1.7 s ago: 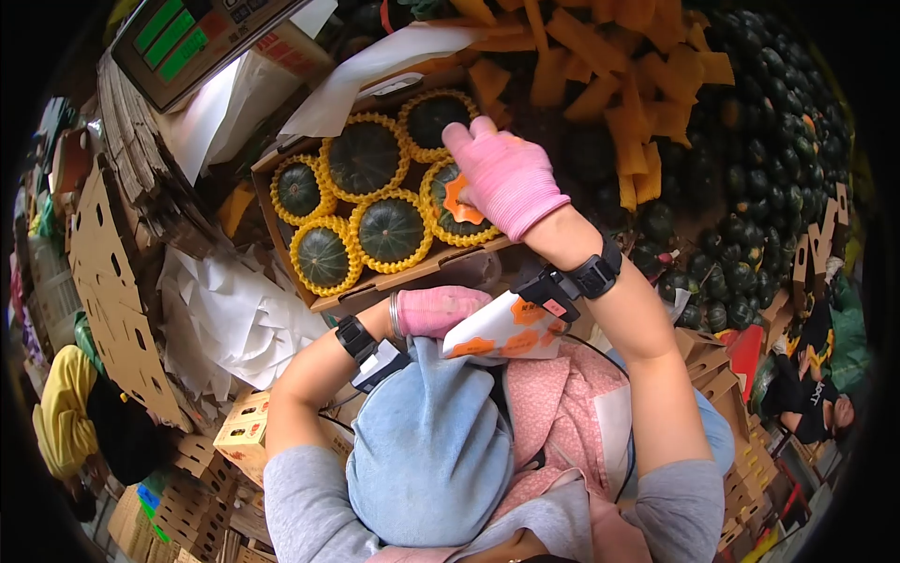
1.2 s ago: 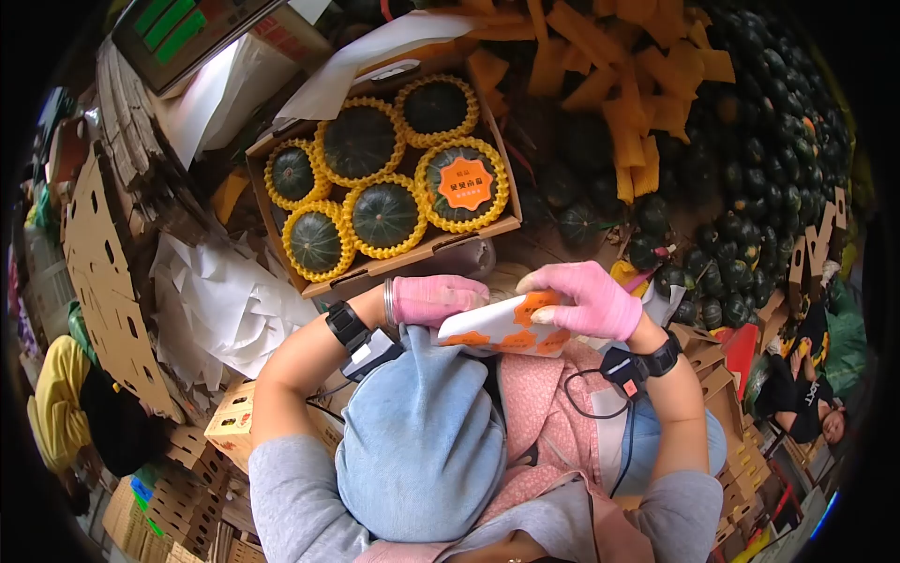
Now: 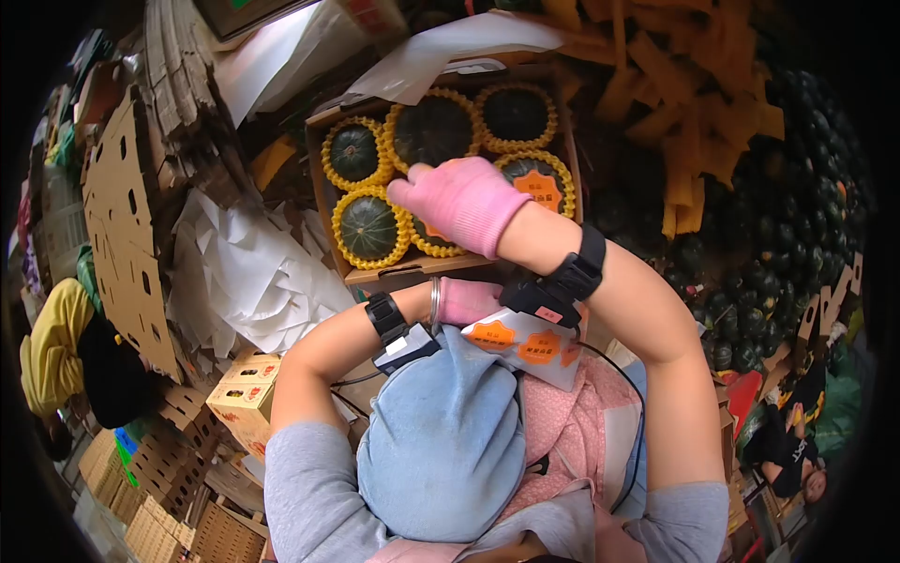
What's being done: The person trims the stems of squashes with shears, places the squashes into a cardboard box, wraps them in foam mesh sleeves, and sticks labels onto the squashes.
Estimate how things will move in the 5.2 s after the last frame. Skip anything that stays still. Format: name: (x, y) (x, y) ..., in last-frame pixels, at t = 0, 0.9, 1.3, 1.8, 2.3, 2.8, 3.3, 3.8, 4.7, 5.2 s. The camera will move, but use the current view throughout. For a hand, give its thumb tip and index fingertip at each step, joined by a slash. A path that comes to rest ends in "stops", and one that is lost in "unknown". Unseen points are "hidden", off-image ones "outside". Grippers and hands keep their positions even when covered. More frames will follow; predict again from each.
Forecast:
white label backing sheet: (523, 346) (541, 354) (553, 331) (539, 345) (547, 329) (550, 326) (544, 319) (536, 327) (542, 347) (547, 322)
orange star-shaped label: (433, 228) (445, 212) stops
orange star-shaped label: hidden hidden hidden hidden (608, 323) (595, 174) (512, 112) stops
orange star-shaped label: (570, 355) (567, 375) (578, 363) (571, 378) (574, 363) (580, 352) (578, 343) (575, 352) (585, 374) (603, 339)
orange star-shaped label: (539, 348) (534, 367) (537, 349) (525, 360) (528, 348) (535, 344) (534, 338) (533, 344) (537, 352) (565, 327)
orange star-shaped label: (491, 335) (482, 337) (489, 331) (473, 334) (476, 329) (483, 328) (484, 326) (482, 327) (487, 330) (512, 305)
left hand: (512, 325)/(529, 314) (519, 314)/(514, 320) (515, 311)/(511, 312) (509, 309)/(507, 310) (505, 313)/(506, 316) (514, 311)/(514, 321) (512, 316)/(523, 316) (511, 315)/(521, 315) (495, 322)/(485, 318) (506, 327)/(513, 286)
right hand: (425, 212)/(403, 197) (628, 383)/(616, 376) (602, 207)/(561, 135) (632, 347)/(629, 332) (637, 351)/(618, 271) (603, 153)/(593, 118) (511, 110)/(492, 71) (498, 121)/(484, 102) (586, 389)/(599, 357) (602, 347)/(610, 321)

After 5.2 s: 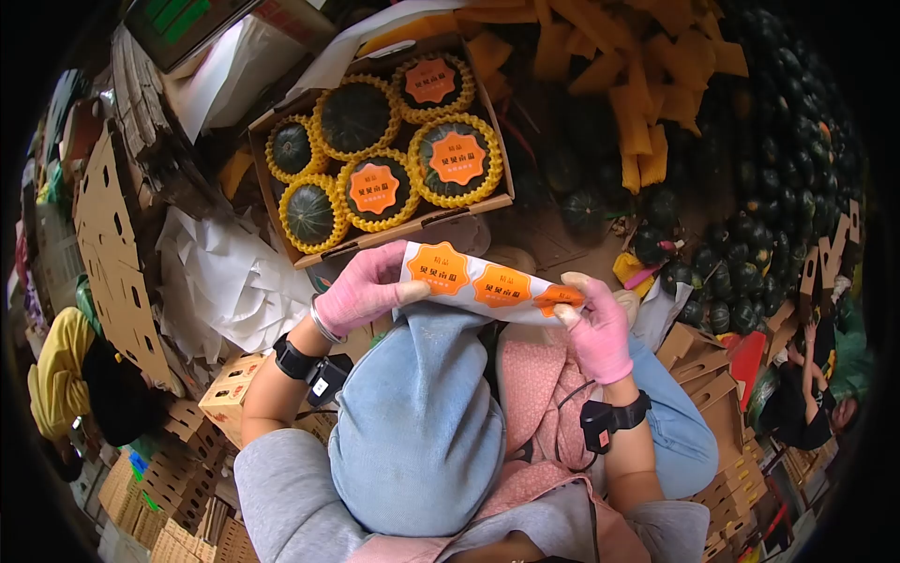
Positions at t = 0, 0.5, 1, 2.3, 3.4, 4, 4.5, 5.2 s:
white label backing sheet: (485, 284) (373, 251) (370, 257) (325, 273) (474, 420) (387, 289) (395, 287) (384, 283)
orange star-shaped label: (558, 300) (373, 141) (346, 117) stops
orange star-shaped label: (501, 286) (347, 240) (346, 250) hidden (520, 513) (338, 246) (299, 216) (302, 213)
orange star-shaped label: (439, 267) (290, 247) (291, 256) hidden (371, 374) (330, 280) (329, 268) (328, 250)
left hand: (430, 288)/(443, 250) (281, 257)/(283, 233) (284, 258)/(287, 229) (304, 281)/(306, 269) (389, 483)/(412, 433) (315, 302)/(319, 287) (324, 285)/(322, 274) (312, 256)/(309, 248)
right hand: (557, 308)/(564, 280) (390, 131)/(387, 84) (344, 119)/(368, 66) (373, 271)/(355, 256) (525, 482)/(530, 493) (368, 224)/(339, 199) (305, 199)/(301, 153) (332, 212)/(354, 151)

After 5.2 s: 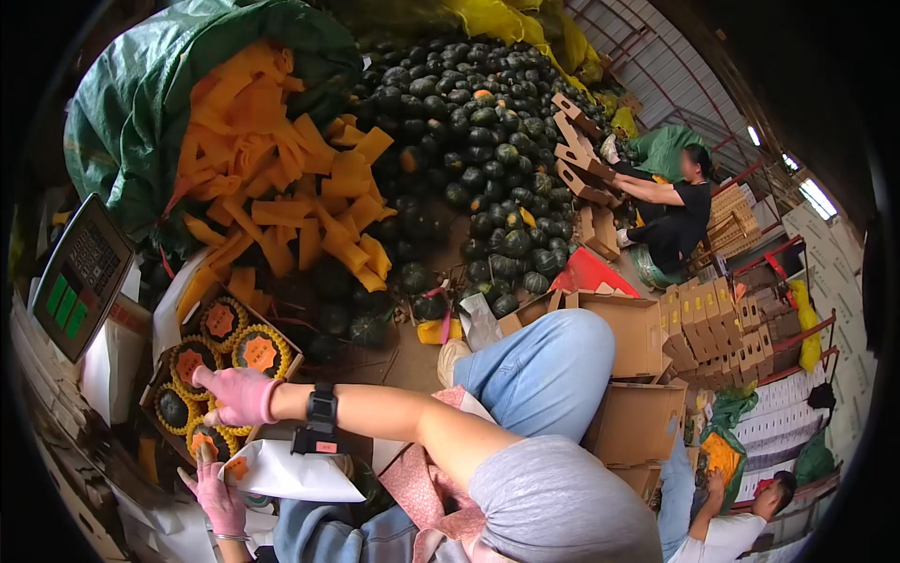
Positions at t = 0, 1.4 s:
white label backing sheet: (291, 472) (186, 517)
orange star-shaped label: (238, 467) (172, 408)
left hand: (229, 473)/(224, 470) (162, 531)/(140, 527)
right hand: (214, 420)/(204, 379) (167, 389)/(157, 376)

